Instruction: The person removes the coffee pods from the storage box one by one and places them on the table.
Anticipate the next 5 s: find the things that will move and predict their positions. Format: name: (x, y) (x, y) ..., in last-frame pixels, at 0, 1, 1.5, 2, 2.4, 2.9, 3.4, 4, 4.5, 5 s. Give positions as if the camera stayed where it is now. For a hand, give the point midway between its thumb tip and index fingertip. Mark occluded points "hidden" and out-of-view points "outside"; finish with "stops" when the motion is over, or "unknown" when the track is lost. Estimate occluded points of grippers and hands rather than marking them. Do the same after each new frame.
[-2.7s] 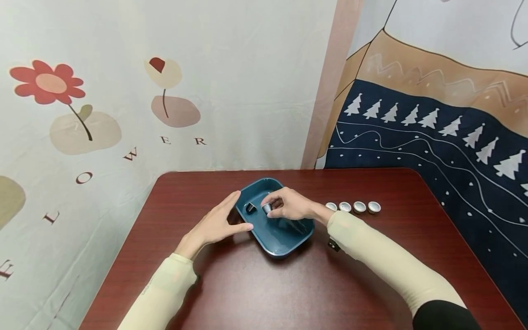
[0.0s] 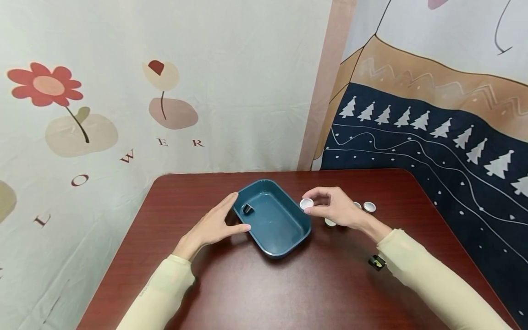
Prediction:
dark coffee pod with silver lid: (307, 204) (342, 206) (356, 208) (367, 212) (370, 214) (366, 218) (361, 219) stops
right hand: (297, 206) (332, 208) (346, 210) (357, 213) (361, 216) (356, 218) (353, 221) stops

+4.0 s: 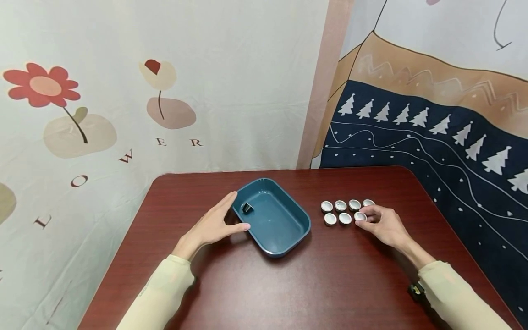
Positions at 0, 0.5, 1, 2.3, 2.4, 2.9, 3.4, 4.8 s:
right hand: (350, 219) (350, 218) (350, 218) (355, 205) (352, 204) (336, 200) (316, 197) (270, 201)

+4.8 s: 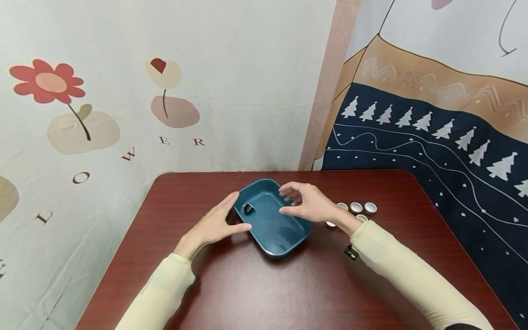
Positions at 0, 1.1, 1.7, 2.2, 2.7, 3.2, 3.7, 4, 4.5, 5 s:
right hand: (272, 202) (249, 205) (243, 206) (241, 207) (241, 208) (242, 210) (244, 212) (244, 212) (244, 206) (245, 203)

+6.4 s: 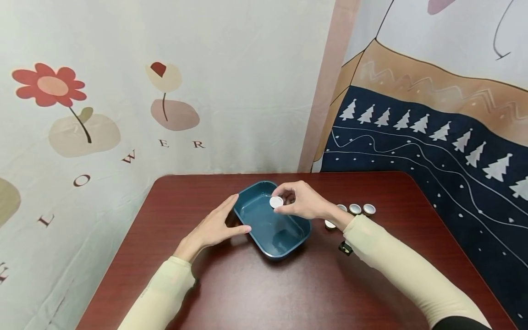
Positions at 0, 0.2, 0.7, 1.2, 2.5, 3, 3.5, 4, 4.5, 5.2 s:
dark coffee pod with silver lid: (276, 203) (281, 202) (291, 202) (305, 204) (356, 208) (370, 213) (378, 215) (379, 220) stops
right hand: (267, 206) (271, 206) (281, 207) (295, 207) (345, 211) (359, 214) (367, 216) (368, 221) stops

